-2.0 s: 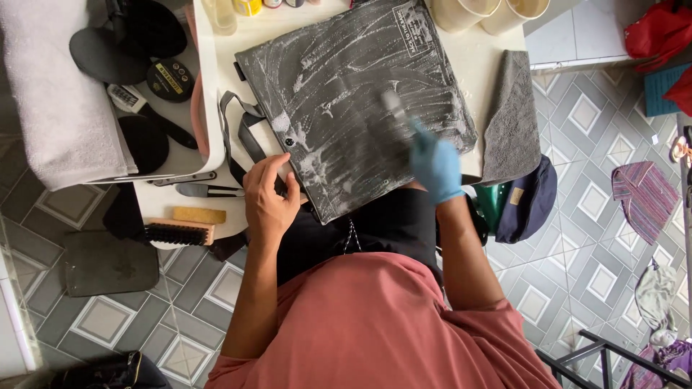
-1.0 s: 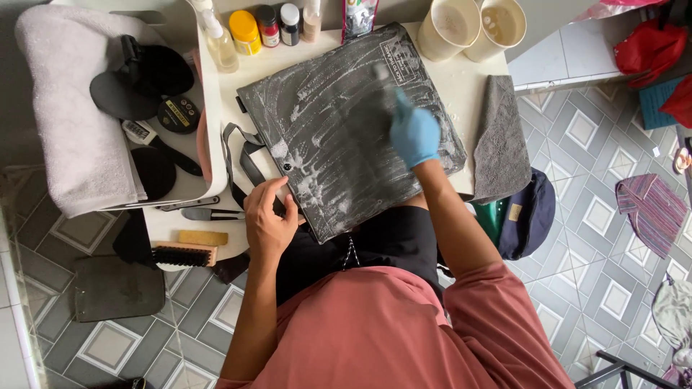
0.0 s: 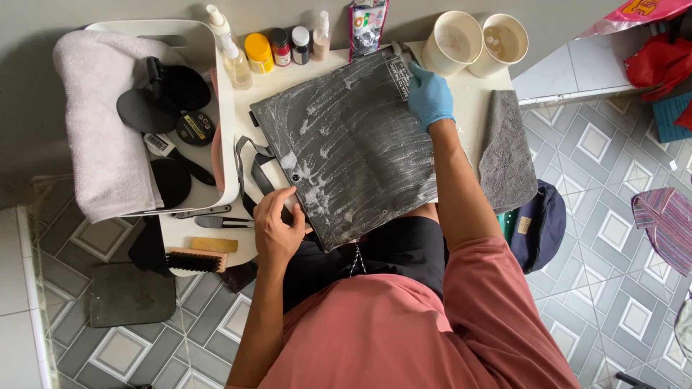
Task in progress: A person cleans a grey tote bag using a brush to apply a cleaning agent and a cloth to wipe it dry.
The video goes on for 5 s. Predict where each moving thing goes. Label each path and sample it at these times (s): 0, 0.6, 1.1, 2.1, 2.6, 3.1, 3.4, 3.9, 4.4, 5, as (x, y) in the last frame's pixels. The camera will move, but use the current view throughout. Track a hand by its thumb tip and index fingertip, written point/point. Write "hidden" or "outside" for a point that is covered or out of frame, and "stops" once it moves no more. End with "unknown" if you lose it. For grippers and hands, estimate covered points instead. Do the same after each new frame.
grey tote bag: (353, 145) (358, 142) (358, 142) (359, 143) (358, 146) (359, 147) (365, 141) (370, 140) (363, 137) (361, 138)
small white toothbrush: (409, 63) (297, 127) (288, 113) (323, 179) (327, 183) (357, 217) (530, 120) (524, 57) stops
grey microfiber cloth: (506, 156) (506, 156) (506, 156) (506, 156) (506, 156) (506, 156) (506, 156) (506, 156) (491, 165) (628, 177)
left hand: (294, 204)/(295, 190) (295, 205)/(294, 187) (295, 205)/(295, 187) (294, 206)/(294, 206) (291, 208)/(291, 205) (294, 204)/(295, 204) stops
right hand: (415, 78)/(410, 63) (315, 146)/(301, 132) (301, 135)/(291, 119) (344, 176)/(330, 175) (350, 190)/(336, 181) (378, 235)/(369, 223) (530, 136)/(524, 128) (557, 91)/(594, 77) (456, 230)/(448, 222) (558, 186)/(571, 167)

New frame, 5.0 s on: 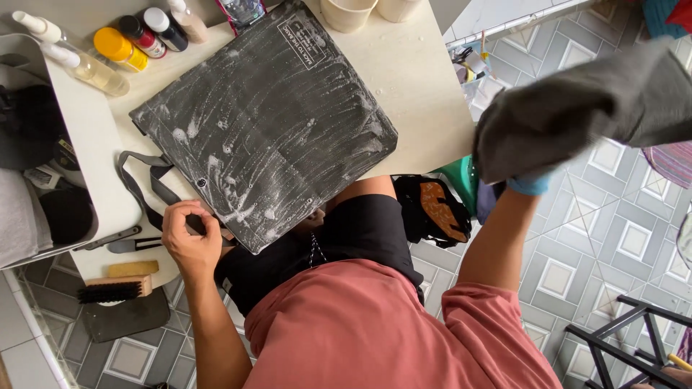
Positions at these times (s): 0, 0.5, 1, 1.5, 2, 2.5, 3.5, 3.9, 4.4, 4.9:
grey tote bag: (263, 124) (263, 124) (250, 127) (251, 115) (259, 132) (239, 124) (256, 135) (273, 145) stops
grey microfiber cloth: (573, 110) (417, 69) (343, 156) (270, 169) (403, 113) (282, 147) (278, 85) (299, 104) (334, 98) (368, 119)
left hand: (201, 213)/(201, 216) (203, 211)/(204, 212) (200, 210)/(202, 205) (201, 221)/(186, 184) (204, 215)/(188, 183) (202, 215)/(186, 181) (200, 215)/(187, 180) (201, 204)/(187, 171) (226, 180)/(200, 156) (227, 182)/(189, 156)
right hand: (505, 131)/(516, 107) (384, 105)/(372, 83) (324, 183)/(327, 174) (236, 196)/(234, 161) (400, 101)/(399, 82) (262, 194)/(261, 179) (239, 82)/(245, 50) (262, 98)/(269, 65) (307, 71)/(310, 39) (341, 94)/(355, 80)

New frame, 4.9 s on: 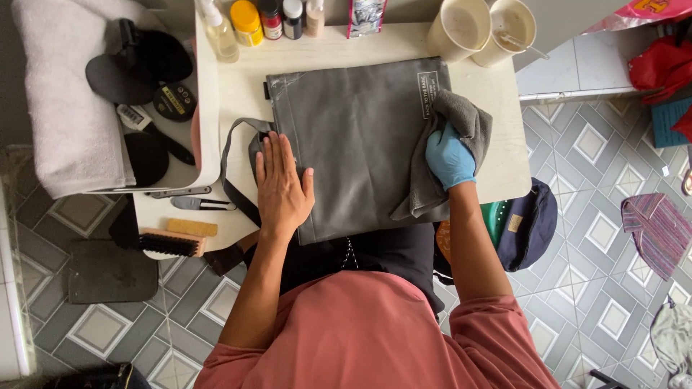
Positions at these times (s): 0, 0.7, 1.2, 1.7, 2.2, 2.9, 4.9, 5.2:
grey tote bag: (359, 151) (335, 146) (353, 147) (345, 148) (363, 143) (358, 149) (381, 233) (381, 233)
grey microfiber cloth: (449, 146) (376, 82) (455, 137) (368, 138) (313, 92) (435, 115) (457, 151) (381, 164)
right hand: (428, 118)/(442, 109) (339, 87)/(344, 68) (444, 128)/(447, 120) (360, 121)/(346, 88) (273, 91)/(271, 80) (436, 90)/(434, 80) (536, 184)/(518, 162) (425, 227)/(422, 173)

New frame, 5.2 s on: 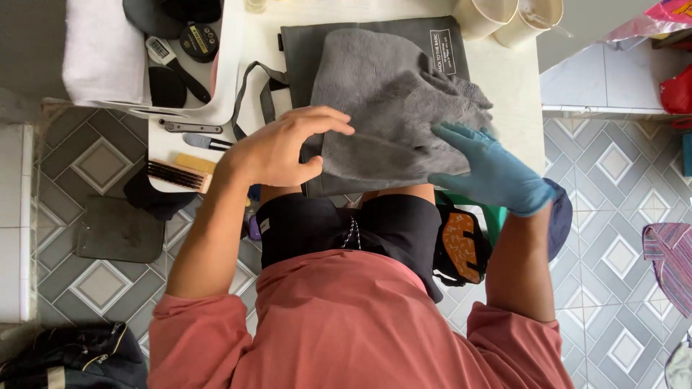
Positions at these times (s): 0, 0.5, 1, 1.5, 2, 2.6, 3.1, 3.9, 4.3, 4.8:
grey tote bag: (373, 103) (376, 100) (374, 97) (367, 107) (356, 105) (365, 65) (376, 103) (371, 105) (375, 106) (360, 105)
grey microfiber cloth: (391, 108) (388, 110) (449, 109) (386, 96) (441, 92) (383, 120) (456, 121) (431, 131) (447, 127) (412, 122)
left hand: (320, 154)/(350, 129) (302, 85)/(287, 57) (307, 84)/(291, 57) (296, 90)/(280, 57) (297, 88)/(280, 58) (296, 89)/(280, 55) (295, 82)/(282, 53) stops
right hand: (429, 176)/(432, 123) (305, 117)/(308, 79) (385, 97)/(403, 63) (299, 87)/(292, 50) (400, 71)/(414, 43) (318, 154)/(306, 118) (436, 129)/(450, 102) (394, 169)/(406, 143) (395, 162)/(399, 135) (371, 116)/(376, 84)

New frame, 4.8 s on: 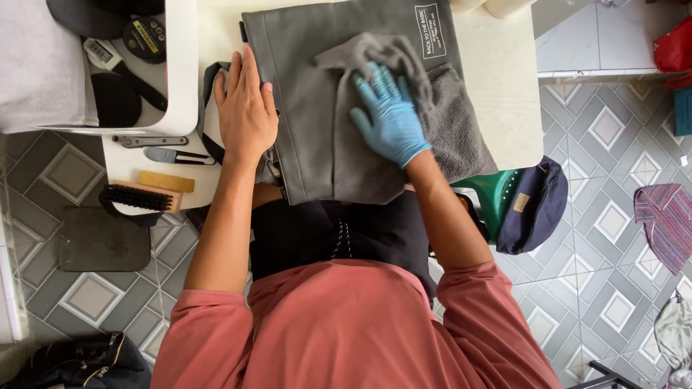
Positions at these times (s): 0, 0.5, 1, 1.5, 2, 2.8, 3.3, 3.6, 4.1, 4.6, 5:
grey tote bag: (341, 103) (347, 97) (330, 98) (358, 94) (358, 84) (363, 84) (358, 98) (351, 98) (353, 99) (361, 89) (363, 95)
grey microfiber cloth: (400, 119) (431, 112) (390, 97) (439, 121) (360, 125) (339, 97) (356, 76) (404, 93) (437, 120) (393, 142) (381, 151)
left hand: (265, 82)/(245, 47) (265, 81)/(245, 46) (266, 82)/(246, 48) (264, 81)/(244, 48) (264, 82)/(245, 48) (265, 97)/(247, 51) (267, 90)/(247, 50) (267, 90)/(247, 50) (267, 90)/(249, 50) (268, 88)/(249, 48) (270, 83)/(250, 49)
right hand: (355, 112)/(357, 76) (363, 114)/(378, 75) (333, 46)/(338, 10) (431, 101)/(457, 72) (299, 134)/(291, 104) (274, 90)/(258, 59) (314, 44)/(313, 4) (371, 58)/(377, 23) (419, 103)/(431, 69) (324, 162)/(327, 127) (346, 172)/(345, 141)

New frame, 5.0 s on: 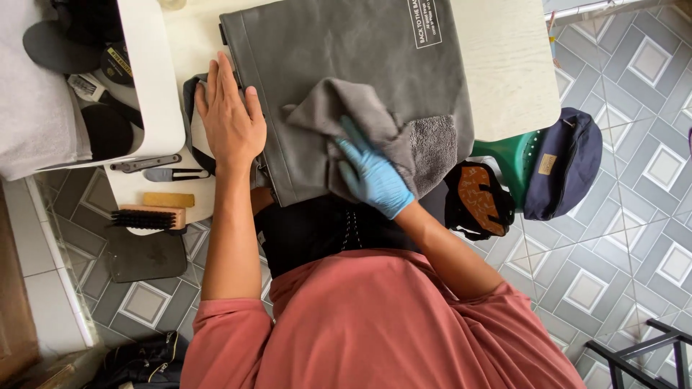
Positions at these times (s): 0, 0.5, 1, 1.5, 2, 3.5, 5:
grey tote bag: (346, 81) (350, 94) (363, 103) (355, 93) (346, 91) (351, 79) (374, 79)
grey microfiber cloth: (373, 138) (500, 129) (501, 147) (481, 142) (505, 142) (518, 113) (633, 158)
left hand: (248, 87)/(221, 56) (240, 83)/(219, 55) (286, 108)/(277, 79) (291, 85)/(275, 51) (274, 73)/(269, 39) (291, 105)/(278, 68) (664, 133)/outside
right hand: (340, 165)/(333, 134) (487, 136)/(494, 112) (527, 157)/(530, 139) (493, 125)/(488, 113) (550, 138)/(549, 116) (535, 112)/(583, 102) (670, 186)/(670, 180)

